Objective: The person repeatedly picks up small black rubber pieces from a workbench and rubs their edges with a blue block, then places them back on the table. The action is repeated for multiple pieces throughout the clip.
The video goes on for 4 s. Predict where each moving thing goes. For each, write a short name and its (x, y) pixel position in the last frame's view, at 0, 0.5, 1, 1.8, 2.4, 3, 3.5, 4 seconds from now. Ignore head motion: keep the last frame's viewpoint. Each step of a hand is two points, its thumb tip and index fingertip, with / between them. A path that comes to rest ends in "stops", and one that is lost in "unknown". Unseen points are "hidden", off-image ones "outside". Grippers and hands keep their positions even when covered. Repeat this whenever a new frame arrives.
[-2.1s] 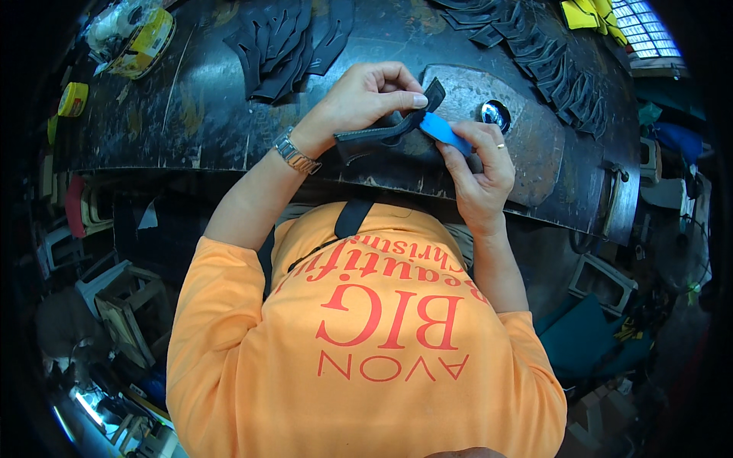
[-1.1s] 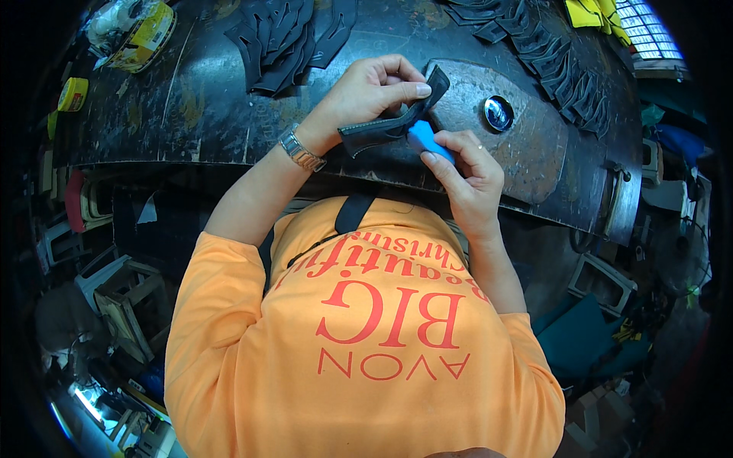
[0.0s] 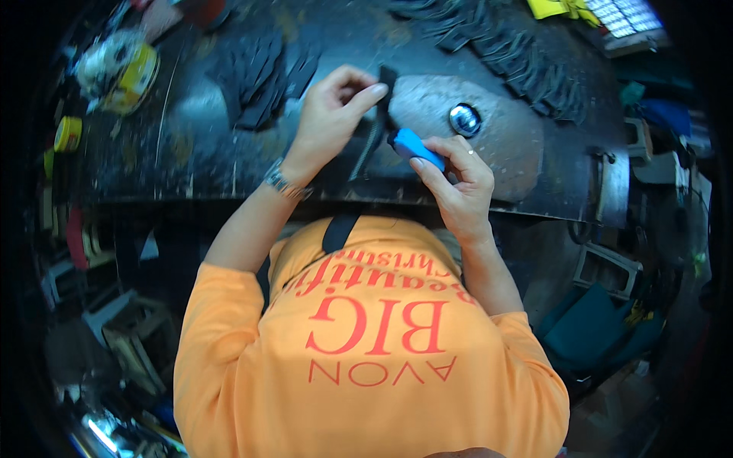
blue sponge block with black tip: (415, 148) (493, 121) (491, 126) (502, 126) (440, 146) (401, 166) (414, 170) (427, 142)
curved black stitched piece: (379, 119) (461, 39) (458, 34) hidden hidden hidden hidden hidden
curved black stitched piece: (304, 71) hidden hidden (305, 39) (382, 102) (383, 102) (369, 119) (383, 117)
left hand: (383, 90)/(377, 88) (479, 13)/(473, 12) (493, 11)/(491, 5) (315, 62)/(300, 58) (349, 72)/(366, 66) (366, 89)/(371, 90) (352, 96)/(377, 84) (366, 95)/(365, 84)
right hand: (421, 163)/(427, 149) (493, 133)/(499, 123) (490, 138)/(497, 128) (501, 139)/(508, 128) (452, 167)/(443, 140) (409, 182)/(408, 165) (423, 184)/(416, 167) (430, 162)/(433, 143)

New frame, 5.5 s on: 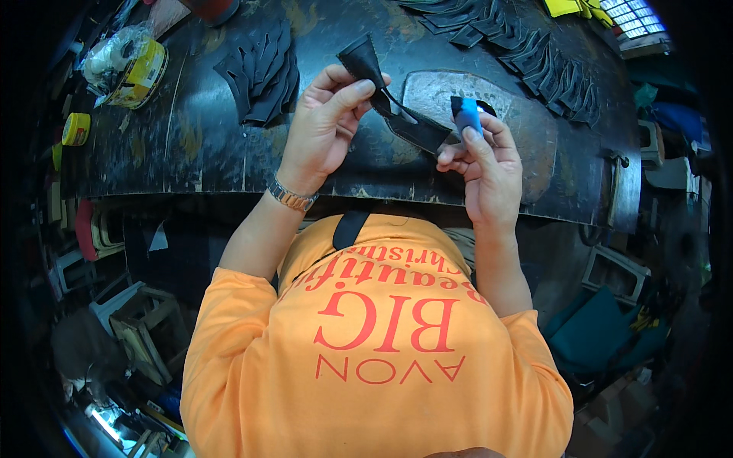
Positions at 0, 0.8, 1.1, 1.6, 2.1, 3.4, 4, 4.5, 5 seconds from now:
blue sponge block with black tip: (467, 117) (442, 113) (443, 114) (461, 120) (443, 130) (416, 154) (508, 123) (506, 124) (526, 122)
curved black stitched piece: (392, 110) (389, 160) (390, 164) (391, 145) (394, 135) (400, 128) (478, 26) (469, 21) hidden
left hand: (365, 89)/(358, 79) (414, 132)/(416, 128) (420, 135)/(422, 136) (415, 110)/(417, 113) (421, 99)/(424, 101) (423, 102)/(420, 99) (497, 4)/(488, 5) (480, 6)/(478, 1) (288, 69)/(283, 65)
right hand: (468, 134)/(468, 121) (453, 130)/(451, 111) (454, 129)/(450, 110) (468, 137)/(470, 119) (450, 145)/(454, 128) (424, 168)/(425, 155) (510, 135)/(515, 122) (507, 137)/(514, 123) (525, 137)/(533, 125)

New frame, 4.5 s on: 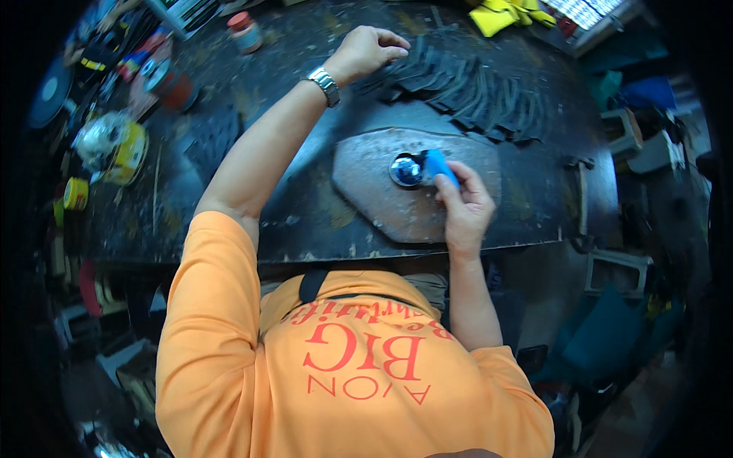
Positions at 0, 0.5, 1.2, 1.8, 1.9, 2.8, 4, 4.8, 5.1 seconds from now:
blue sponge block with black tip: (438, 167) (458, 159) (456, 160) (335, 217) (337, 221) (352, 242) (419, 171) (384, 172) (388, 192)
curved black stitched piece: hidden hidden (234, 129) (328, 155) (334, 159) (314, 191) (351, 176) stops
left hand: (401, 52)/(401, 47) (240, 153)/(237, 148) (242, 155)/(235, 157) (306, 168)/(314, 164) (313, 172)/(319, 168) (300, 166)/(317, 156) (344, 148)/(343, 135) stops
right hand: (440, 179)/(446, 164) (459, 175)/(466, 160) (458, 176)/(465, 161) (344, 234)/(337, 212) (343, 235)/(340, 213) (360, 249)/(353, 240) (431, 178)/(431, 165) (388, 183)/(393, 170) (396, 203)/(397, 193)

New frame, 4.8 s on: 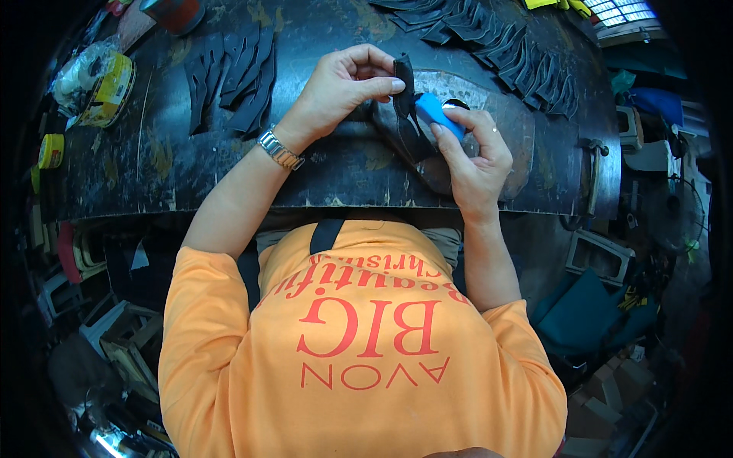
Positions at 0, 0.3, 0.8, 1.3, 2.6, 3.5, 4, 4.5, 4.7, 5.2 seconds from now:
blue sponge block with black tip: (438, 116) (437, 139) (488, 112) (500, 95) (460, 114) (417, 135) (406, 142) (384, 154) (410, 138) (490, 111)
curved black stitched piece: (404, 118) (402, 119) (405, 86) (423, 106) (373, 136) (368, 132) (369, 132) (373, 129) (366, 127) (362, 101)
left hand: (396, 87)/(395, 73) (395, 82)/(393, 70) (377, 56)/(374, 43) (398, 119)/(403, 101) (400, 102)/(396, 102) (400, 91)/(404, 91) (406, 92)/(407, 88) (407, 95)/(403, 88) (400, 83)/(400, 79) (384, 58)/(385, 58)
right hand: (440, 129)/(448, 116) (443, 151)/(448, 141) (492, 128)/(493, 112) (506, 111)/(508, 95) (463, 132)/(473, 112) (416, 150)/(420, 134) (407, 153)/(409, 142) (386, 167)/(391, 154) (415, 151)/(421, 139) (492, 122)/(497, 114)

